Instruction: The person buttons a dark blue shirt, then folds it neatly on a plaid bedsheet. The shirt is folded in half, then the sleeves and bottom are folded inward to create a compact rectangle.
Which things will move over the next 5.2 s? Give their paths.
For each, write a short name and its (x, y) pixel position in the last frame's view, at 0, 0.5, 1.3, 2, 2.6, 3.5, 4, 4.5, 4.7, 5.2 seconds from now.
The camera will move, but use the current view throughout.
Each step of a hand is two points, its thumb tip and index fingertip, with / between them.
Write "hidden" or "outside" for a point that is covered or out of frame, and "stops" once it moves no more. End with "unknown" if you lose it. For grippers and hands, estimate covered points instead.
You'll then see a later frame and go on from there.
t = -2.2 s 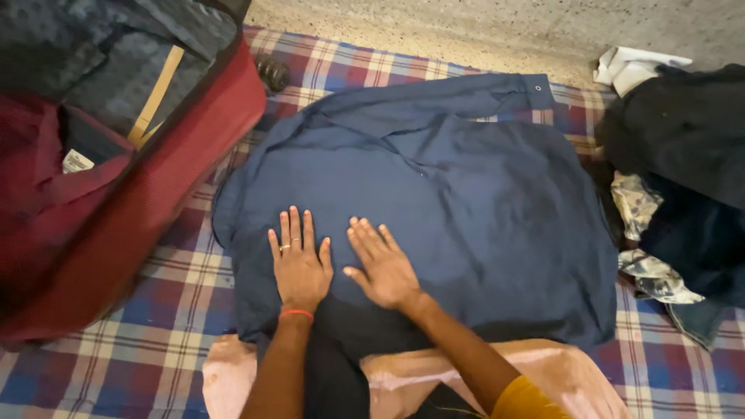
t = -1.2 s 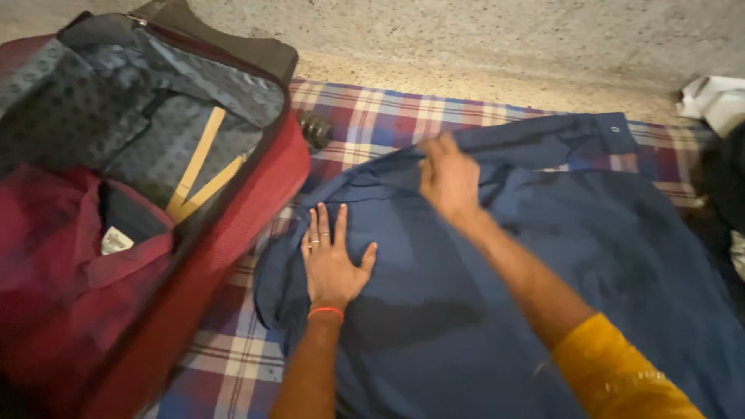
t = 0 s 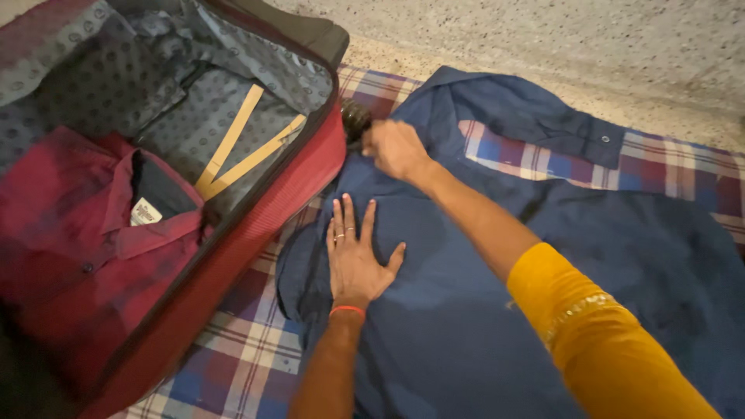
left hand: (403, 244)/(369, 197) (396, 242)/(368, 199) (401, 241)/(374, 201) (399, 227)/(386, 191) (389, 201)/(370, 165) (376, 231)/(365, 192) (372, 230)/(363, 191) (430, 202)/(426, 163) (428, 177)/(416, 139) (388, 249)/(372, 214)
right hand: (373, 149)/(363, 138) (392, 250)/(384, 213) (465, 154)/(480, 141) (445, 184)/(465, 153) (445, 187)/(466, 157) (433, 183)/(450, 148) (413, 236)/(433, 198) (442, 221)/(454, 182) (466, 181)/(485, 148) (463, 250)/(491, 220)

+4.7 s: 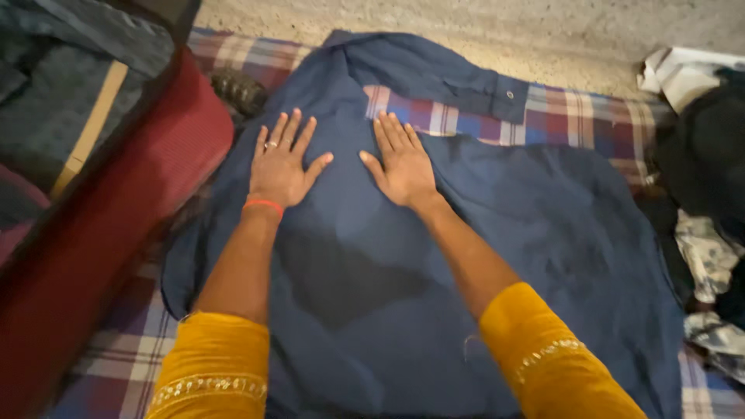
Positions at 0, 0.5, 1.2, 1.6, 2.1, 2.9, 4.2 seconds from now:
dark blue shirt: (419, 262) (411, 264) (419, 259) (415, 259) (409, 249) (402, 253) (393, 240)
left hand: (327, 159)/(309, 122) (289, 238)/(268, 204) (286, 291)/(257, 258) (371, 319)/(339, 284) (443, 312)/(422, 275) (446, 225)/(427, 189) (416, 163)/(403, 139)
right hand: (363, 157)/(379, 122) (366, 228)/(393, 193) (389, 290)/(421, 255) (388, 330)/(415, 286) (462, 310)/(488, 274) (481, 244)/(488, 205) (430, 193)/(432, 158)

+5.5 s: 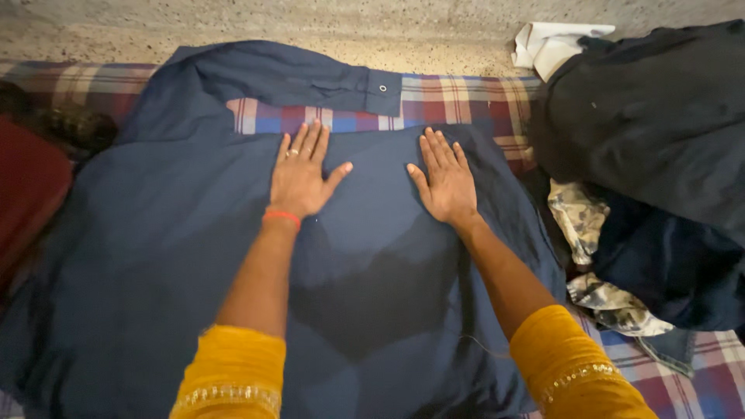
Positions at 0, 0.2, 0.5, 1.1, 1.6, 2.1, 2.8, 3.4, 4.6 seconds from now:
dark blue shirt: (297, 262) (298, 262) (297, 254) (314, 257) (322, 256) (317, 259) (315, 268) (322, 284) (323, 224)
left hand: (348, 166)/(323, 126) (351, 168)/(330, 133) (399, 197)/(385, 161) (429, 188)/(407, 156) (449, 241)/(426, 209) (476, 313)/(458, 272) (471, 408)/(477, 346) (415, 410)/(416, 397) (433, 278)/(418, 249)
right hand: (413, 169)/(426, 139) (417, 165)/(430, 135) (411, 190)/(419, 152) (452, 180)/(478, 150) (478, 228)/(502, 196) (504, 291)/(530, 254) (532, 359)/(542, 318) (581, 378)/(568, 355) (471, 271)/(482, 241)

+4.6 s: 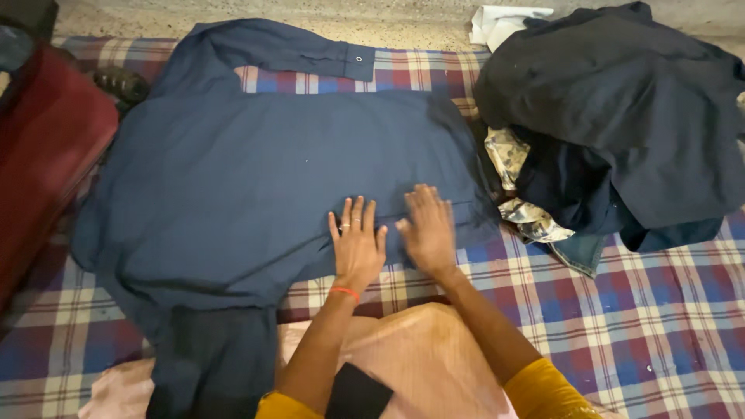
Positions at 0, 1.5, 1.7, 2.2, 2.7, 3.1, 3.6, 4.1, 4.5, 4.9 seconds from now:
dark blue shirt: (291, 180) (279, 190) (288, 193) (277, 199) (263, 213) (272, 204) (285, 197) (290, 196) (285, 193) (288, 190)
left hand: (378, 226)/(367, 204) (316, 191)/(301, 169) (308, 201)/(302, 185) (151, 338)/(164, 313) (171, 332)/(165, 310) (118, 283)/(102, 276) (188, 277)/(174, 258) (236, 266)/(208, 239) (291, 285)/(284, 254) (245, 261)/(215, 238)
right hand: (408, 221)/(416, 197) (389, 205)/(401, 181) (360, 227)/(375, 204) outside/(284, 398) (297, 217)/(269, 202) (253, 68)/(221, 48) (246, 189)/(232, 162) (307, 274)/(317, 233) (303, 288)/(306, 249) (318, 267)/(335, 231)

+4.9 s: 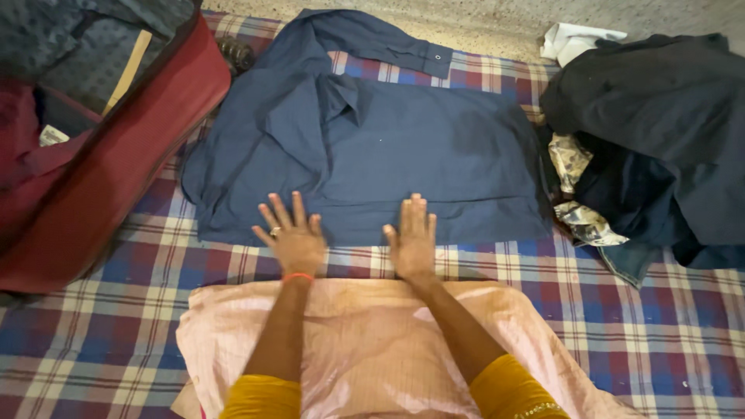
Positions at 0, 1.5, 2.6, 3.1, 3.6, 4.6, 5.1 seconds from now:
left hand: (321, 216)/(299, 192) (427, 208)/(413, 183) (404, 195)/(407, 175) (307, 200)/(302, 183) (295, 199)/(276, 182) (291, 199)/(271, 179) (287, 199)/(264, 177)
right hand: (382, 230)/(399, 202) (466, 205)/(473, 183) (412, 197)/(421, 171) (407, 198)/(416, 177) (307, 140)/(285, 113) (367, 156)/(345, 144) (400, 122)/(392, 111)

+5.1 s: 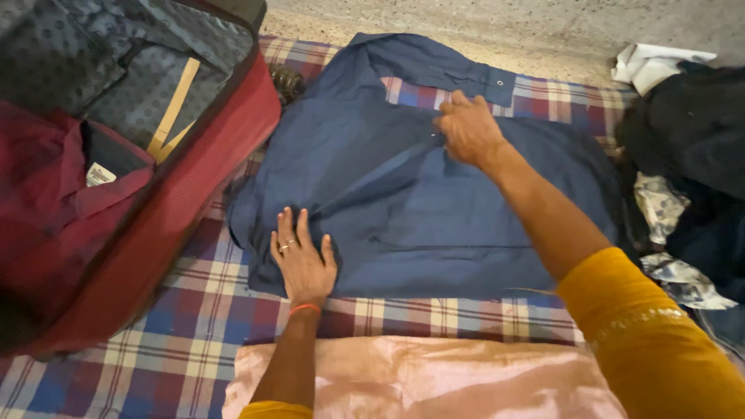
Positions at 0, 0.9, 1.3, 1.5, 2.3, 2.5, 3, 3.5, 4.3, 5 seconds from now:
left hand: (325, 236)/(301, 211) (289, 268)/(296, 256) (318, 284)/(316, 259) (405, 263)/(406, 249) (456, 287)/(424, 226) (455, 289)/(426, 227) (452, 287)/(424, 231) (450, 282)/(422, 231) (456, 241)/(448, 207) (449, 239)/(441, 206)
right hand: (451, 146)/(442, 133) (497, 269)/(497, 263) (497, 286)/(493, 277) (500, 288)/(494, 278) (541, 206)/(552, 209) (573, 249)/(578, 252) (583, 265)/(613, 257) (519, 240)/(537, 210) (542, 241)/(560, 216) (497, 232)/(514, 205)

